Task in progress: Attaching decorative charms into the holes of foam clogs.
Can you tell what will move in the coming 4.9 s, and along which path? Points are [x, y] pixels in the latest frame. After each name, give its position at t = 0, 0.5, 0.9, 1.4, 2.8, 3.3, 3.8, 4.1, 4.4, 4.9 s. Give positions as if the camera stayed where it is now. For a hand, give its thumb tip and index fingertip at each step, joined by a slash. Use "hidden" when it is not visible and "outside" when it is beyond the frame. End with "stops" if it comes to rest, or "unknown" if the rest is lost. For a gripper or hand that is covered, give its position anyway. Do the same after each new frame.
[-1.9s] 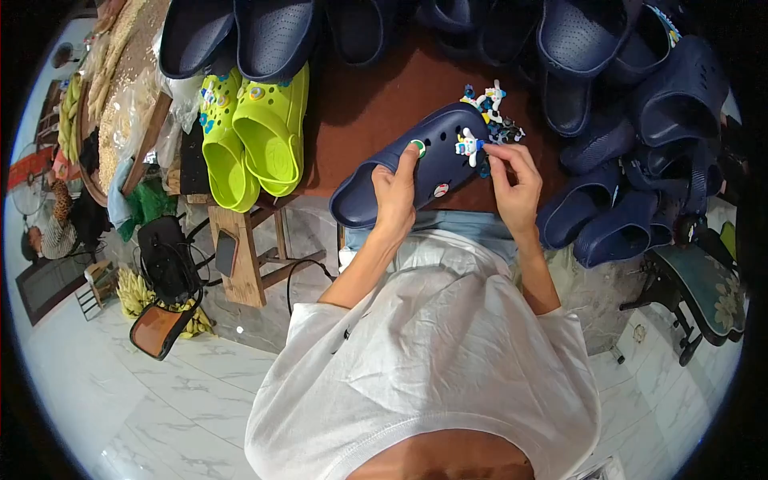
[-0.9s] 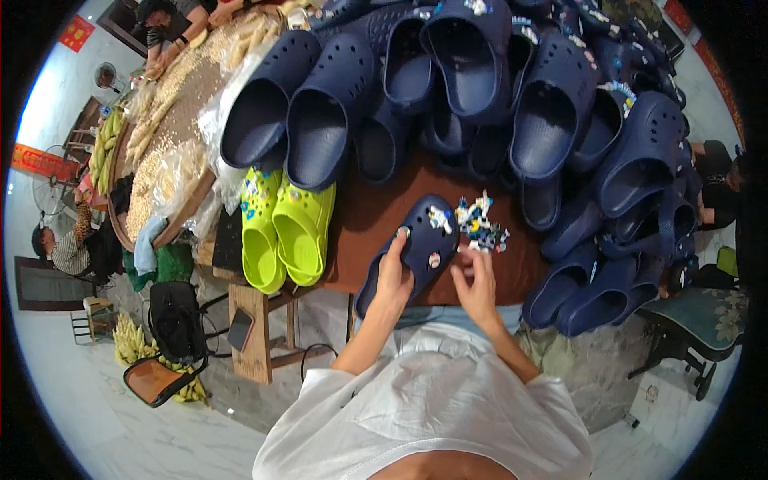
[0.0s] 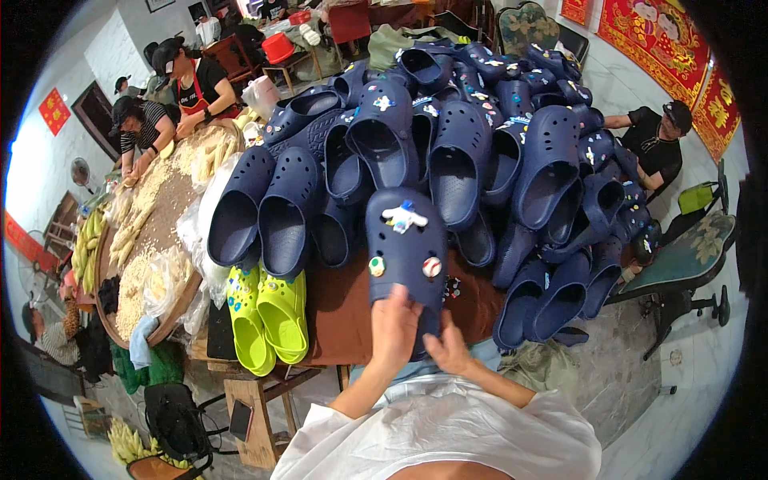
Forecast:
navy clog with baseball charm: [406, 264] [539, 212] [542, 193] [532, 171] [436, 207] stops
navy foam clog: [460, 162] [460, 162] [456, 164] [422, 257] [374, 312] [378, 306] [375, 307] [371, 309] [361, 360] [361, 360]
plain navy foam clog: [547, 166] [547, 166] [547, 166] [547, 166] [547, 166] [538, 204] [538, 229] [474, 289] [378, 320] [327, 337]
white and blue figure charm: [404, 217] [560, 156] [537, 129] [532, 107] hidden hidden hidden hidden hidden hidden
left hand: [395, 287]/[406, 273] [432, 222]/[416, 215] [441, 213]/[436, 204] [387, 320]/[387, 303] [361, 356]/[348, 341] [396, 342]/[391, 329] [399, 315]/[389, 309] [389, 318]/[385, 313] [348, 337]/[352, 328] [334, 351]/[306, 332]
right hand: [423, 338]/[432, 309] [537, 286]/[540, 263] [558, 254]/[554, 242] [551, 217]/[554, 212] [480, 240]/[483, 225] [528, 236]/[548, 232] [543, 243]/[547, 242] [480, 321]/[494, 300] [391, 346]/[394, 326] [346, 372]/[337, 349]

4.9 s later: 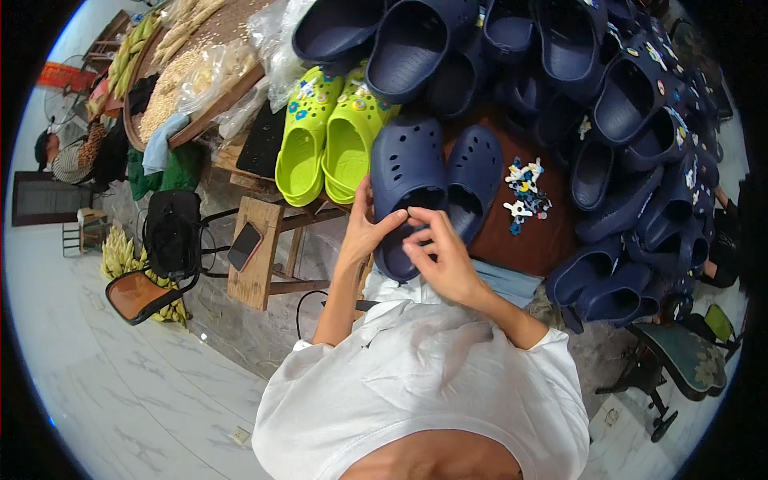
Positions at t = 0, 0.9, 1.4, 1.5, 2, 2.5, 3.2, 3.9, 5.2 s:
navy foam clog: [473, 180] [482, 201] [487, 197] stops
plain navy foam clog: [408, 192] [417, 178] [427, 179] stops
white long-eared puppy charm: [517, 210] [517, 210] [515, 208] [515, 207] [508, 195] [498, 196] stops
left hand: [403, 211]/[374, 174] [387, 192]/[391, 159] [443, 220]/[454, 200] [471, 243]/[478, 225] [489, 199]/[491, 207] [488, 204]/[490, 207] [498, 199]/[493, 192] [497, 202]/[490, 192] [470, 182]/[479, 180]
right hand: [411, 244]/[413, 212] [484, 226]/[507, 202] [513, 215]/[520, 203] [514, 213]/[520, 204] [519, 193]/[509, 192] [508, 193]/[502, 192] [503, 197]/[500, 192] [497, 194]/[497, 194] [542, 205]/[548, 193]

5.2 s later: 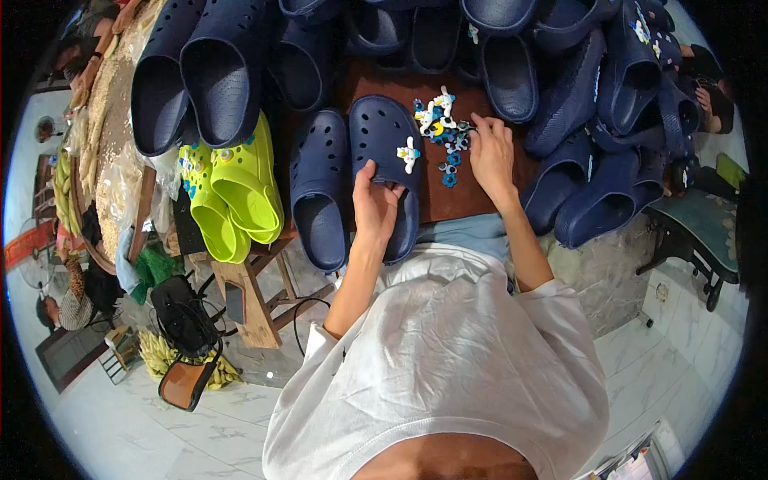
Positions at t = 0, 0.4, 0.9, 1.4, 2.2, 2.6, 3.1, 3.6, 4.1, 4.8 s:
navy foam clog: [385, 172] [385, 170] [386, 178] [391, 184] [389, 189] [392, 189] [389, 188] [384, 188] stops
white long-eared puppy charm: [408, 154] [410, 155] [420, 174] [423, 179] [427, 185] [430, 188] [424, 187] [411, 184] [412, 185] [424, 197]
round blue charm: hidden hidden hidden [404, 127] [412, 138] [418, 139] [411, 137] [394, 136] [394, 136] hidden
left hand: [370, 163]/[382, 151] [372, 158]/[383, 146] [392, 177]/[398, 159] [401, 185]/[407, 172] [417, 195]/[417, 184] [421, 201]/[423, 198] [409, 197]/[411, 185] [386, 187]/[389, 172] [360, 184]/[378, 167] [379, 185]/[392, 173]
right hand: [474, 135]/[474, 119] [464, 135]/[468, 128] [414, 125]/[417, 117] [412, 128]/[410, 118] [417, 137]/[412, 126] [421, 137]/[419, 115] [411, 136]/[408, 116] [479, 149]/[474, 140] [461, 160]/[459, 151] [398, 164]/[394, 156]

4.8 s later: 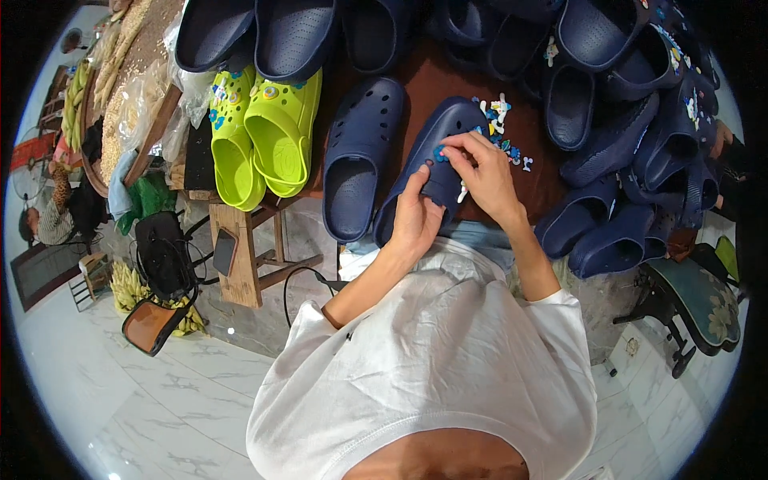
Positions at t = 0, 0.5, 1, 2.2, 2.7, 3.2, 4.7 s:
navy foam clog: [432, 168] [431, 171] [433, 170] [442, 171] [437, 175] [450, 142] [639, 147]
white long-eared puppy charm: [462, 192] [461, 193] hidden [458, 192] [459, 186] [472, 157] [669, 170]
round blue charm: hidden hidden hidden [459, 130] [451, 127] [459, 91] [682, 125]
blue flower charm: [442, 154] [437, 154] hidden [421, 155] [419, 156] [427, 126] [659, 126]
left hand: [423, 167]/[437, 160] [431, 162]/[441, 157] [440, 156]/[443, 156] [415, 149]/[433, 149] [410, 149]/[433, 150] unknown
right hand: [450, 153]/[447, 144] [446, 152]/[448, 146] [455, 157]/[445, 146] [482, 160]/[496, 138] [448, 194]/[483, 163] [436, 232]/[466, 197] [606, 199]/[636, 203]

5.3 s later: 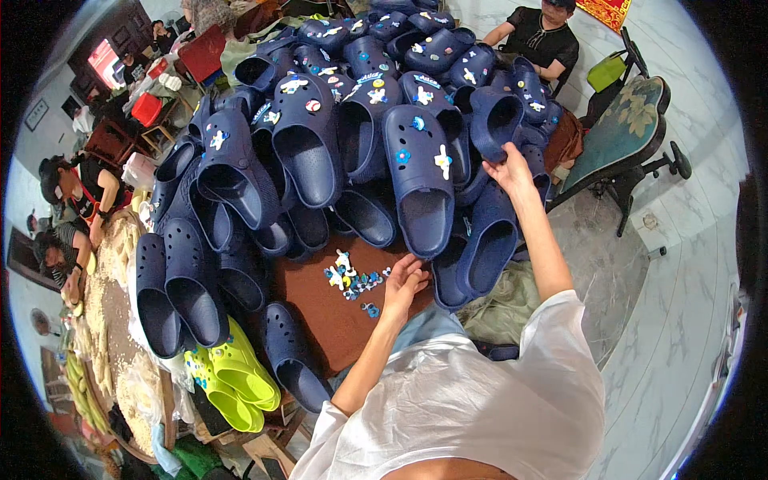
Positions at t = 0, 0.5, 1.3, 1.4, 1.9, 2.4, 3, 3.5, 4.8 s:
navy foam clog: [493, 122] [506, 124] [336, 322] [331, 326] [321, 325] [321, 324] [324, 324] [327, 332] [332, 342]
white long-eared puppy charm: hidden hidden [341, 260] [341, 260] [341, 260] [341, 260] [341, 260] [341, 257] [332, 297]
blue ring charm: [371, 311] [371, 311] [371, 311] [371, 311] [371, 311] [355, 321] [349, 324] stops
left hand: [418, 271]/[414, 255] [418, 270]/[413, 256] [332, 351]/[328, 339] [331, 354]/[323, 341] [345, 355]/[332, 342] [322, 329]/[330, 315] [314, 321]/[318, 307] [323, 326]/[324, 311] [356, 330]/[353, 329]
right hand: [501, 143]/[494, 142] [512, 170]/[519, 156] [396, 341]/[384, 320] [385, 345]/[377, 323] [386, 322]/[382, 314] [369, 319]/[358, 309] [352, 260]/[349, 250] [347, 262]/[346, 250] [340, 294]/[325, 279]

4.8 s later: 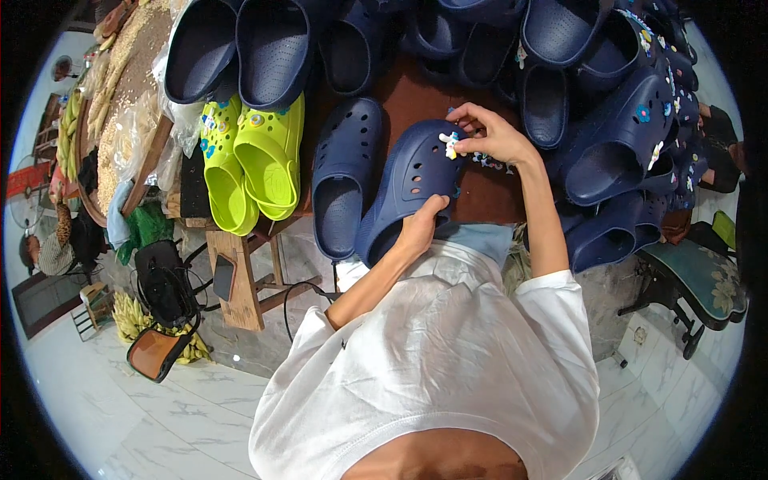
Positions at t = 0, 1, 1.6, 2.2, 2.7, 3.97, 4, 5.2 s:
white long-eared puppy charm: [450, 144] [437, 144] [434, 140] [419, 133] [419, 131] [425, 128] stops
yellow moon charm: [468, 137] [468, 137] [468, 137] [468, 137] [468, 137] [443, 171] [441, 171] [437, 176]
blue ring charm: [455, 190] [455, 190] [455, 190] [453, 182] [474, 174] hidden hidden hidden
left hand: [443, 196]/[440, 192] [424, 189]/[431, 168] [415, 182]/[426, 162] [387, 163]/[404, 153] [381, 160]/[401, 155] [420, 175]/[420, 168] [419, 175]/[420, 168] [427, 178]/[427, 171]
right hand: [457, 147]/[449, 117] [453, 151]/[448, 130] [450, 142]/[442, 124] [448, 198]/[448, 184] [492, 173]/[492, 164] [444, 178]/[448, 169] [445, 178]/[448, 169] [447, 182]/[440, 167]

